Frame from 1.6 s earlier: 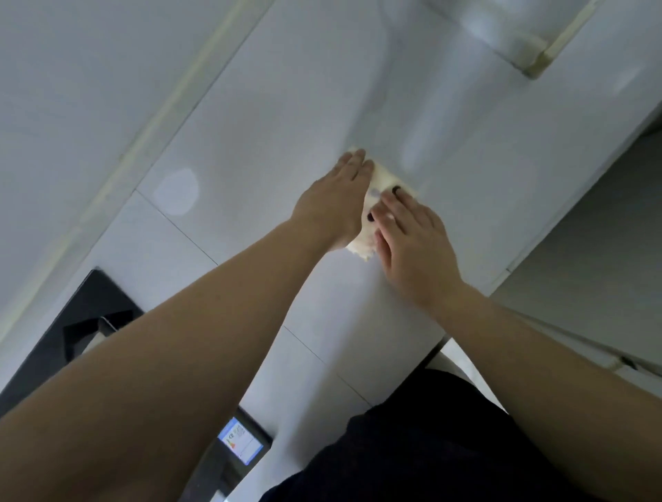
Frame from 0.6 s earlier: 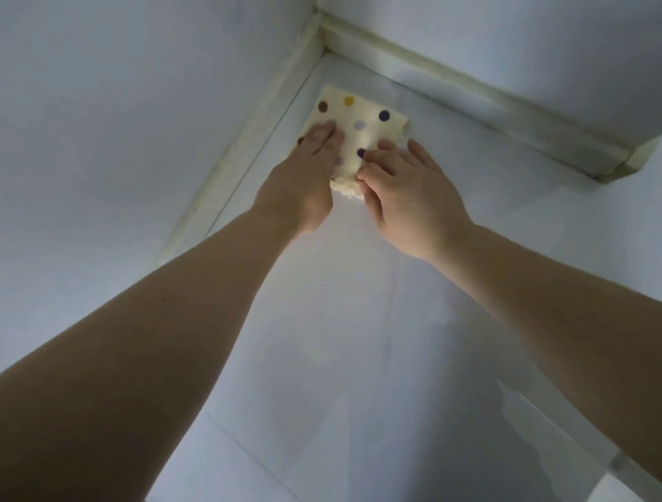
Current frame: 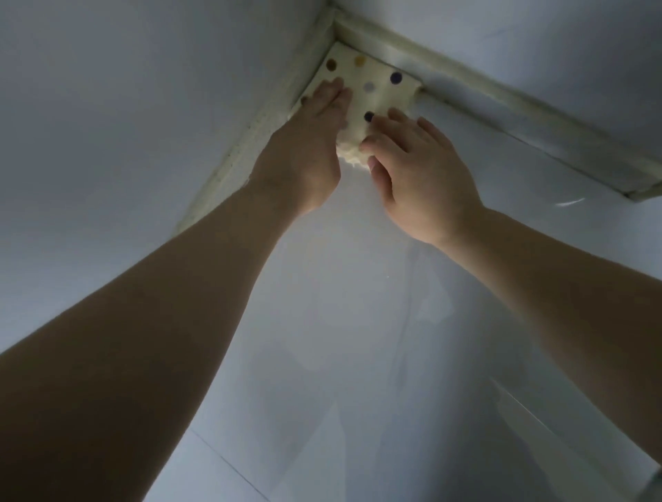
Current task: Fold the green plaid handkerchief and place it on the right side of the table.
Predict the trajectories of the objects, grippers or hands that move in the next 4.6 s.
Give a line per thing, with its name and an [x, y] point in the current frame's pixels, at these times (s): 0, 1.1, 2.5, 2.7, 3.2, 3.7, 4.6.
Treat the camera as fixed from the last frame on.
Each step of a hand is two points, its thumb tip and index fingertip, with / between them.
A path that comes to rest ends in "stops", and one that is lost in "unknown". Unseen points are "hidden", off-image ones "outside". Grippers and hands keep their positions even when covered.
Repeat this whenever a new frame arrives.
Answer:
left hand: [321, 135]/[341, 82] outside outside outside outside outside outside
right hand: [380, 153]/[377, 145] outside outside outside outside outside unknown

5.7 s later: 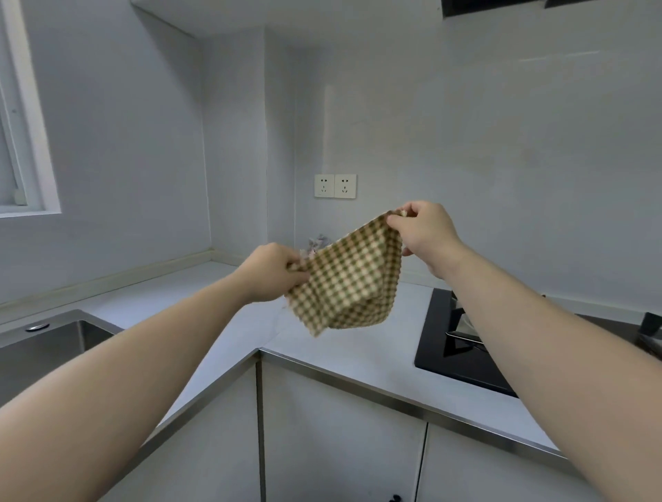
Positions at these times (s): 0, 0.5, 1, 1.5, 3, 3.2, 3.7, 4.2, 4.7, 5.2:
green plaid handkerchief: [350, 277] [336, 279] [333, 261] [330, 319] [335, 341] [334, 340] [331, 341] [335, 337] [336, 335] [331, 327]
left hand: [305, 273]/[293, 281] [304, 239]/[305, 247] [301, 253]/[307, 255] [296, 309]/[287, 326] [302, 307]/[299, 311] [296, 313]/[296, 316] [294, 314]/[297, 314] [289, 318]/[297, 308] [298, 310]/[299, 311] [294, 297]/[295, 296]
right hand: [390, 216]/[392, 224] [388, 231]/[390, 241] [375, 250]/[376, 257] [374, 317]/[373, 326] [373, 314]/[369, 316] [375, 312]/[372, 313] [361, 319]/[365, 319] [363, 313]/[364, 310] [369, 300]/[377, 318] [369, 294]/[368, 295]

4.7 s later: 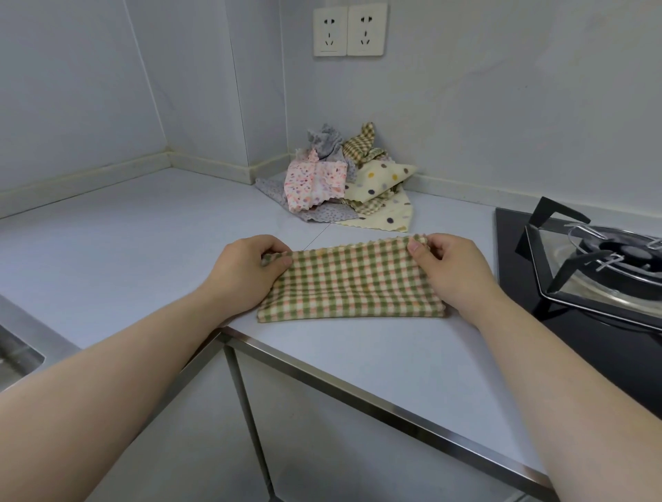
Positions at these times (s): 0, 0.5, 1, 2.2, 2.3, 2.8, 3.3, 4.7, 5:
green plaid handkerchief: [350, 281] [343, 269] [344, 268] [344, 283] [342, 282] [341, 283] [353, 282] [366, 296] [332, 299]
left hand: [288, 254]/[291, 255] [280, 233]/[281, 232] [258, 237]/[258, 236] [327, 248]/[328, 234] [334, 265]/[332, 239] [331, 281]/[312, 249] [320, 273]/[302, 242] [403, 346]/[398, 275] [323, 198]/[333, 244]
right hand: [411, 238]/[423, 267] [413, 228]/[411, 229] [431, 219]/[421, 227] [366, 249]/[364, 235] [353, 259]/[353, 230] [359, 270]/[367, 249] [397, 257]/[413, 261] [378, 244]/[373, 216] [358, 261]/[353, 225]

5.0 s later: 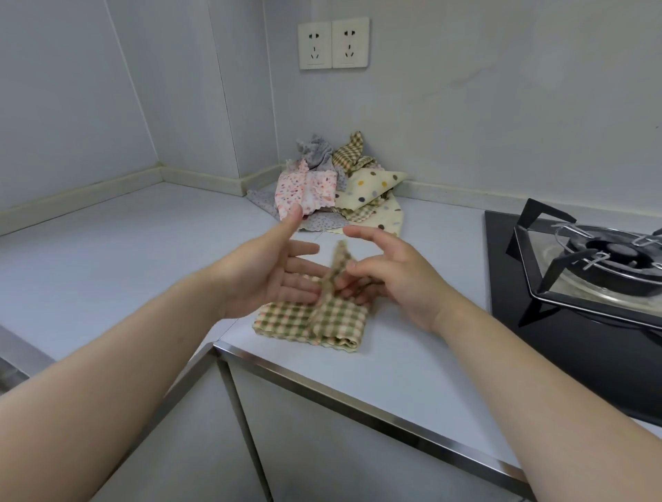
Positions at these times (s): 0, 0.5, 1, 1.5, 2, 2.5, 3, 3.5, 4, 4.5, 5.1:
green plaid handkerchief: [323, 308] [308, 297] [304, 305] [305, 313] [287, 292] [290, 284] [319, 266] [300, 266] [292, 269] [260, 260] [276, 267]
left hand: [309, 209]/[323, 253] [297, 275]/[318, 255] [287, 300]/[299, 267] [300, 278]/[301, 274] [291, 242]/[303, 240] [284, 235]/[293, 227] [298, 225]/[295, 229] [287, 202]/[291, 197] [270, 209]/[271, 222] [234, 246]/[249, 243] [251, 235]/[263, 245]
right hand: [348, 270]/[341, 234] [349, 272]/[347, 264] [339, 275]/[338, 272] [340, 277]/[342, 280] [336, 272]/[338, 273] [334, 266]/[338, 277] [351, 234]/[360, 235] [333, 250]/[346, 274] [332, 255]/[344, 234] [295, 314]/[284, 296] [322, 317]/[317, 301]

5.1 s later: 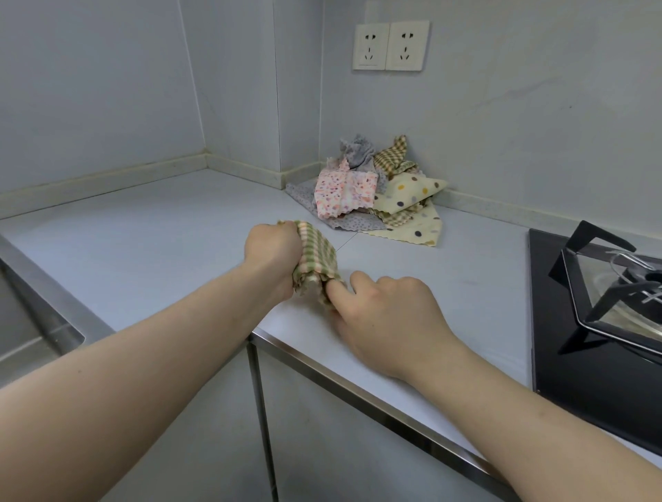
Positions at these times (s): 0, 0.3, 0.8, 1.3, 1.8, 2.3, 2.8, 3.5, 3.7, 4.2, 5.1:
green plaid handkerchief: [313, 261] [311, 258] [294, 252] [358, 257] [376, 270] [376, 275] [376, 272] hidden hidden hidden hidden
left hand: [292, 227]/[302, 238] [280, 228]/[287, 233] [265, 213]/[270, 221] [345, 192]/[342, 199] [340, 219]/[343, 222] [345, 224]/[348, 237] [332, 234]/[328, 269] outside unknown
right hand: [354, 316]/[351, 299] [369, 313]/[365, 300] [346, 301]/[328, 280] [397, 227]/[365, 249] [429, 215]/[400, 239] [423, 222]/[411, 251] [411, 235]/[401, 259] outside unknown

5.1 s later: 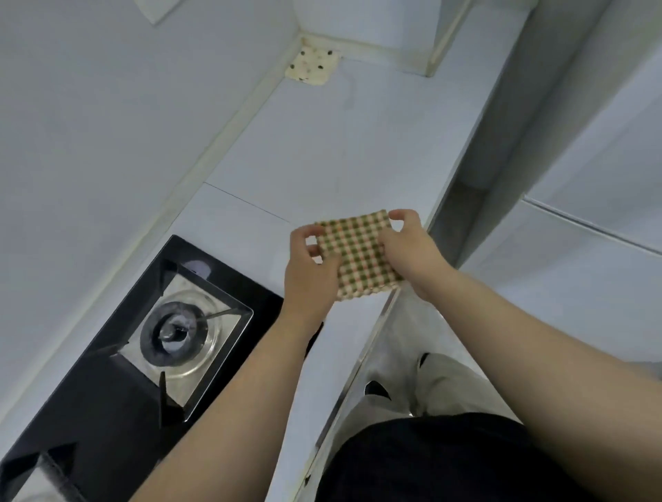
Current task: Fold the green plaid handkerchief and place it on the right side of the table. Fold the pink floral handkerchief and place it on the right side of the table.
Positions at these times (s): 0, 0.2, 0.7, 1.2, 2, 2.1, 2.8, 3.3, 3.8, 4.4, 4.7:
green plaid handkerchief: [359, 255] [349, 194] [328, 99] [326, 86] [287, 72] [287, 71] [295, 85] hidden hidden hidden hidden
left hand: [332, 253]/[325, 229] [334, 206]/[337, 187] [332, 132]/[314, 117] [330, 126]/[321, 117] [287, 104]/[280, 94] [288, 104]/[281, 92] [274, 209]/[278, 202] [200, 397]/[208, 383] outside outside outside
right hand: [388, 228]/[389, 211] [378, 187]/[364, 164] [342, 100]/[330, 101] [351, 117]/[345, 115] [309, 96]/[303, 93] [309, 95]/[301, 90] [287, 187]/[281, 191] [211, 353]/[206, 356] outside outside outside

